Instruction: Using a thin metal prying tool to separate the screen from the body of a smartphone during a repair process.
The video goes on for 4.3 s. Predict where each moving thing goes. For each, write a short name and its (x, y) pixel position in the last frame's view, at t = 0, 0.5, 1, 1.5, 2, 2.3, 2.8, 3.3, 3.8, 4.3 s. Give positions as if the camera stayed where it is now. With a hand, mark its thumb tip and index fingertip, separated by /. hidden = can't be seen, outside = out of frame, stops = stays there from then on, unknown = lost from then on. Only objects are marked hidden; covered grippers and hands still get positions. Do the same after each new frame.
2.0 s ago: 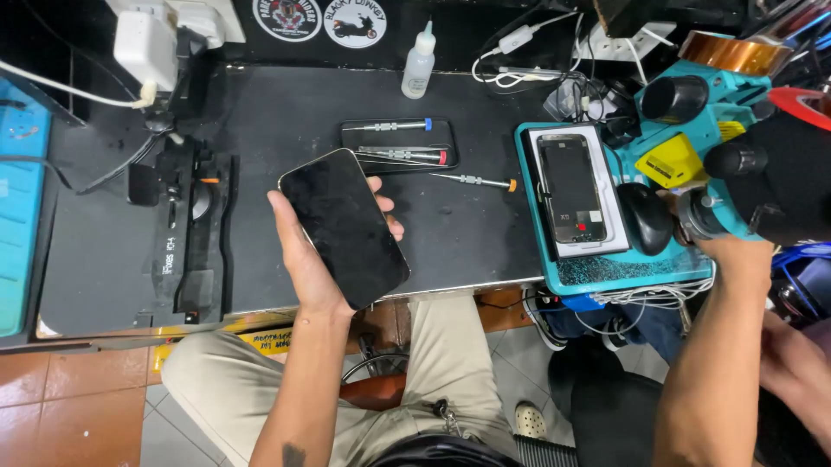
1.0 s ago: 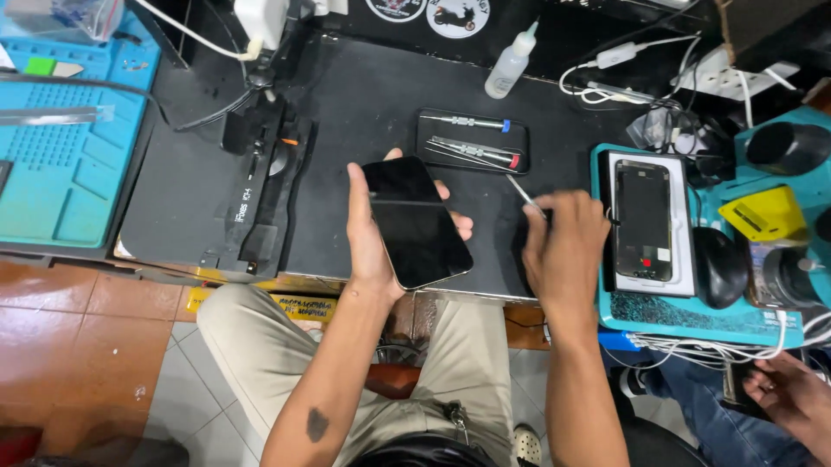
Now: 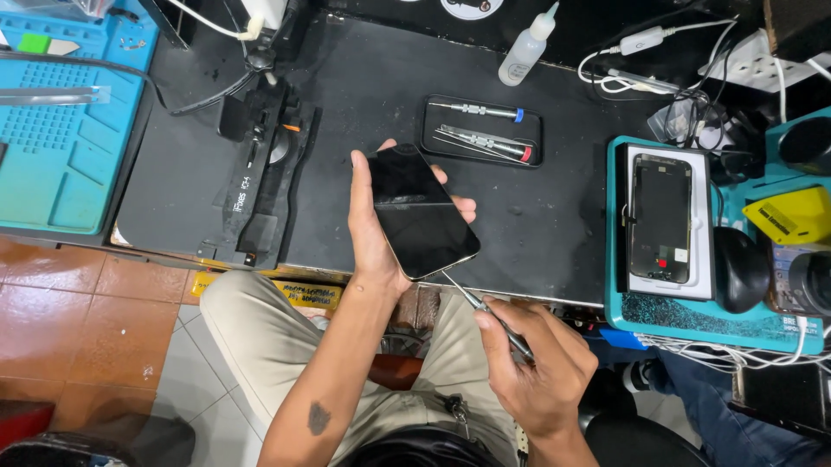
gold-edged smartphone: (421, 211) (407, 204) stops
orange-capped screwdriver: (493, 320) (512, 302) (515, 294) (517, 295) (514, 299) (513, 305) (511, 303) (508, 303) (502, 308) (504, 309)
left hand: (354, 155)/(397, 149) (358, 166)/(368, 135) (356, 168)/(358, 138) (370, 170)/(358, 140) (373, 170)/(347, 143) (385, 171)/(364, 146) (387, 173)/(364, 144) (392, 172)/(364, 141) (384, 172)/(356, 130) (376, 167)/(363, 131)
right hand: (483, 311)/(492, 306) (493, 296)/(509, 298) (494, 301)/(528, 291) (504, 287)/(509, 303) (512, 292)/(498, 308) (507, 296)/(507, 321) (503, 295)/(502, 319) (494, 294)/(498, 314) (496, 302)/(489, 320) (497, 304)/(492, 319)

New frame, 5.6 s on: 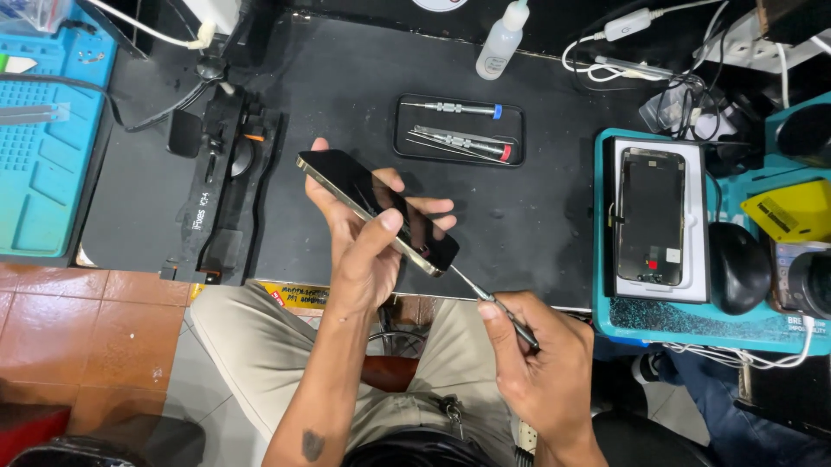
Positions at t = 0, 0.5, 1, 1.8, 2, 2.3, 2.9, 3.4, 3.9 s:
gold-edged smartphone: (378, 211) (375, 213) (375, 213) (374, 211) (373, 212) (373, 211) (373, 211) (372, 212) (419, 264)
orange-capped screwdriver: (500, 309) (499, 308) (498, 308) (496, 303) (496, 304) (494, 302) (493, 302) (492, 304) (532, 327)
left hand: (397, 212)/(327, 145) (394, 214)/(322, 147) (394, 214)/(325, 148) (393, 213)/(325, 147) (392, 213)/(324, 146) (394, 214)/(325, 148) (394, 214)/(322, 148) (388, 210)/(323, 147) (371, 238)/(394, 206)
right hand: (489, 308)/(485, 321) (487, 307)/(488, 311) (486, 305)/(487, 313) (489, 301)/(489, 316) (486, 300)/(489, 317) (486, 301)/(491, 314) (482, 302)/(490, 308) (480, 303)/(489, 310) (484, 310)/(502, 292)

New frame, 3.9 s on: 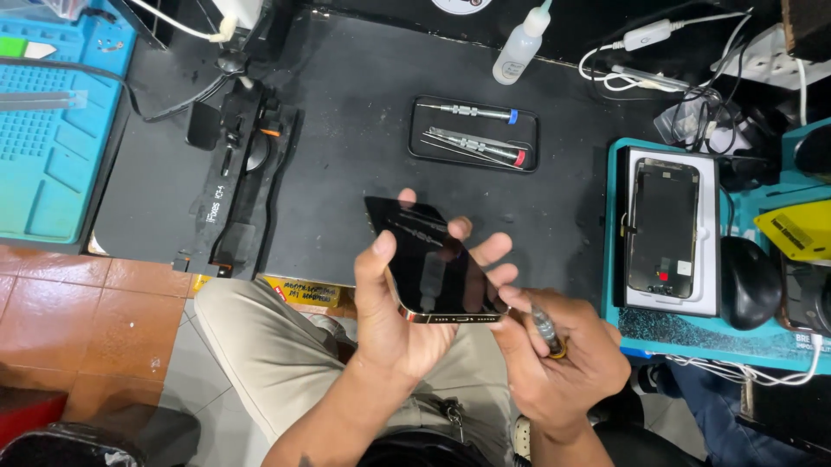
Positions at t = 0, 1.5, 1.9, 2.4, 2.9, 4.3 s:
gold-edged smartphone: (434, 262) (457, 288) (451, 286) (449, 285) (418, 268) (379, 207)
orange-capped screwdriver: (545, 330) (589, 362) (583, 356) (579, 351) (547, 373) (499, 304)
left hand: (387, 235)/(410, 204) (402, 261)/(425, 219) (398, 263)/(412, 216) (396, 263)/(408, 215) (375, 252)/(377, 202) (402, 213)/(338, 147)
right hand: (497, 311)/(516, 293) (538, 340)/(565, 321) (533, 333)/(560, 315) (530, 332)/(555, 312) (524, 378)/(554, 344) (487, 300)/(492, 302)

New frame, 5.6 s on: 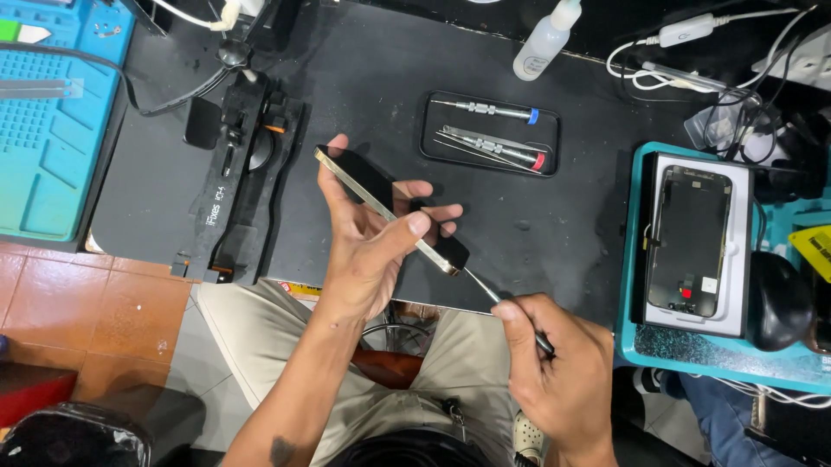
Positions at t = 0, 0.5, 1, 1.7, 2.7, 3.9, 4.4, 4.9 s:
gold-edged smartphone: (392, 210) (392, 209) (391, 209) (390, 207) (391, 208) (386, 206) (400, 219) (449, 261)
orange-capped screwdriver: (514, 315) (510, 315) (511, 315) (511, 315) (511, 316) (573, 202) (600, 189) (600, 189)
left hand: (419, 219)/(350, 144) (429, 222)/(348, 141) (432, 226)/(346, 141) (433, 226)/(340, 139) (435, 227)/(341, 137) (388, 211)/(346, 137) (428, 252)/(354, 158) (455, 287)/(390, 180)
right hand: (507, 306)/(504, 332) (502, 304)/(501, 328) (502, 304)/(502, 325) (496, 304)/(504, 318) (490, 304)/(511, 314) (581, 216)/(580, 196) (516, 251)/(518, 217) (456, 304)/(459, 219)

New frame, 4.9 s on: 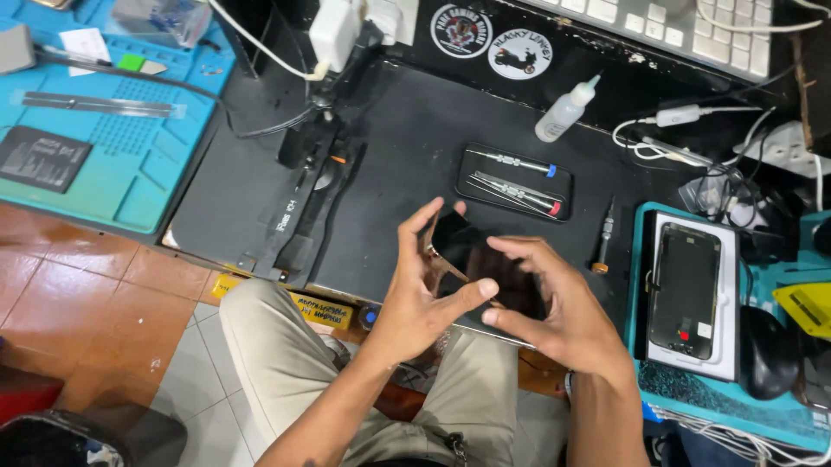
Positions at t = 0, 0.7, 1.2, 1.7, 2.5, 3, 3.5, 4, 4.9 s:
gold-edged smartphone: (487, 266) (492, 255) (497, 255) (505, 248) (501, 254) (528, 268) (527, 288) (523, 289) (520, 291)
green-handled metal prying blade: (142, 65) (142, 65) (144, 61) (480, 328) (597, 296) (623, 303) (619, 333) (606, 335) (591, 335)
left hand: (490, 289)/(439, 201) (132, 60)/(95, 53) (148, 56)/(110, 58) (473, 332)/(464, 323) (481, 292)/(489, 228) (512, 296)/(527, 230) (535, 300)/(520, 244) (534, 300)/(513, 244) (534, 305)/(507, 248)
right hand: (484, 309)/(489, 240) (496, 290)/(511, 242) (507, 282)/(518, 248) (492, 346)/(500, 328) (586, 286)/(584, 283) (612, 290)/(612, 290) (604, 304)/(610, 304) (593, 302)/(600, 305) (580, 309)/(593, 310)

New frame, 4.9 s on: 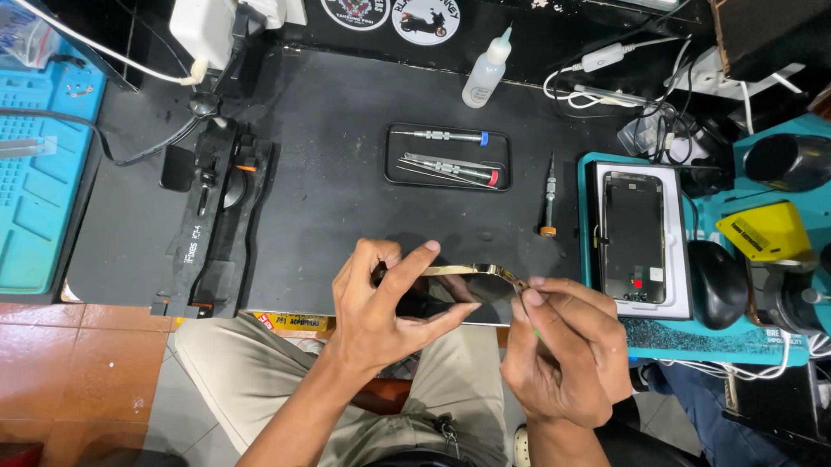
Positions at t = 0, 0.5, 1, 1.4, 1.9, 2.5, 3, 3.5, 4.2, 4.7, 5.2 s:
gold-edged smartphone: (452, 291) (451, 289) (449, 285) (452, 283) (452, 288) (451, 284) (448, 284) (444, 260) (430, 266) stops
green-handled metal prying blade: (532, 324) (528, 319) (530, 321) (534, 322) (549, 321) hidden hidden hidden hidden hidden hidden
left hand: (476, 298)/(433, 246) (477, 297)/(432, 248) (480, 289)/(422, 265) (480, 290)/(422, 266) (482, 293)/(422, 270) (479, 290)/(423, 264) (480, 291)/(432, 253) (471, 274)/(417, 240) (472, 273)/(416, 247) stops
right hand: (517, 299)/(529, 300) (518, 296)/(527, 299) (519, 283)/(527, 285) (521, 284)/(530, 287) (527, 292)/(535, 291) (518, 296)/(528, 292) (517, 289)/(526, 293) (508, 254)/(510, 264) (498, 249)/(501, 256) (494, 254)/(499, 261) (492, 256)/(497, 261)

